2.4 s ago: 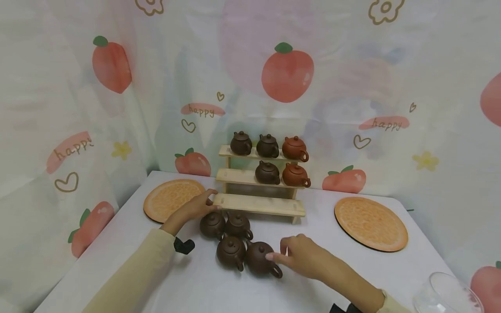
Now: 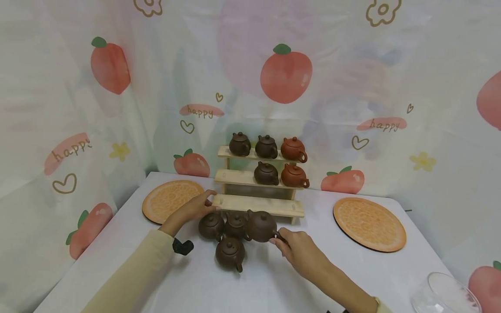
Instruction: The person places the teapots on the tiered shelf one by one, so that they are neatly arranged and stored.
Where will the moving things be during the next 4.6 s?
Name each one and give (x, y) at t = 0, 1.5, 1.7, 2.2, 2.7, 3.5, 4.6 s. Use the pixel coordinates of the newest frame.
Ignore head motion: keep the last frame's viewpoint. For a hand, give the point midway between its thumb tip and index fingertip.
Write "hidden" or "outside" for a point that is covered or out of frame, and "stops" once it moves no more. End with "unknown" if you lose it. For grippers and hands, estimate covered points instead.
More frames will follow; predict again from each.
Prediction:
dark brown clay teapot: (261, 226) (240, 171) stops
dark brown clay teapot: (236, 225) (236, 225) (236, 225) (236, 225) (236, 225) (237, 227) (251, 226)
right hand: (283, 244) (254, 182) (254, 182) (256, 185) (257, 201) (253, 237) (270, 237)

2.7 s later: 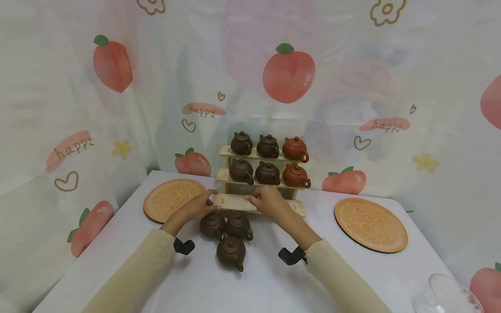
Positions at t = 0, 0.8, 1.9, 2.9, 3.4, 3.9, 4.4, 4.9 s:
dark brown clay teapot: (238, 225) (238, 226) (252, 225) (298, 204) stops
right hand: (259, 201) (254, 237) (271, 237) (315, 218) (317, 217) (315, 217) (316, 237) (262, 256)

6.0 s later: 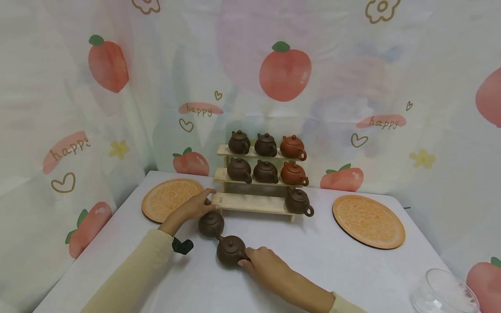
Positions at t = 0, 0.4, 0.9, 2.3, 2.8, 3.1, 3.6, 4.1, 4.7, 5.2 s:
dark brown clay teapot: (231, 250) (236, 251) (249, 245) (265, 200) stops
right hand: (252, 263) (258, 263) (270, 256) (282, 213) (281, 210) (281, 210) (281, 236) (234, 242) (230, 237) (237, 237)

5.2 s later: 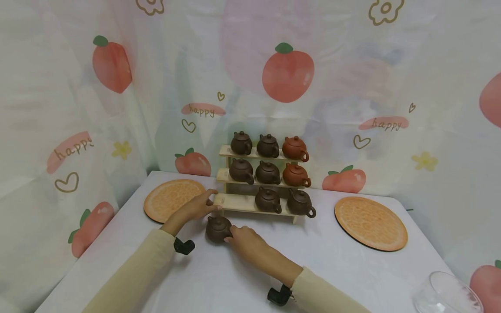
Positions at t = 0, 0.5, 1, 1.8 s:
dark brown clay teapot: (218, 229) (237, 223) (237, 201) (236, 198)
right hand: (239, 238) (256, 234) (254, 213) (251, 208)

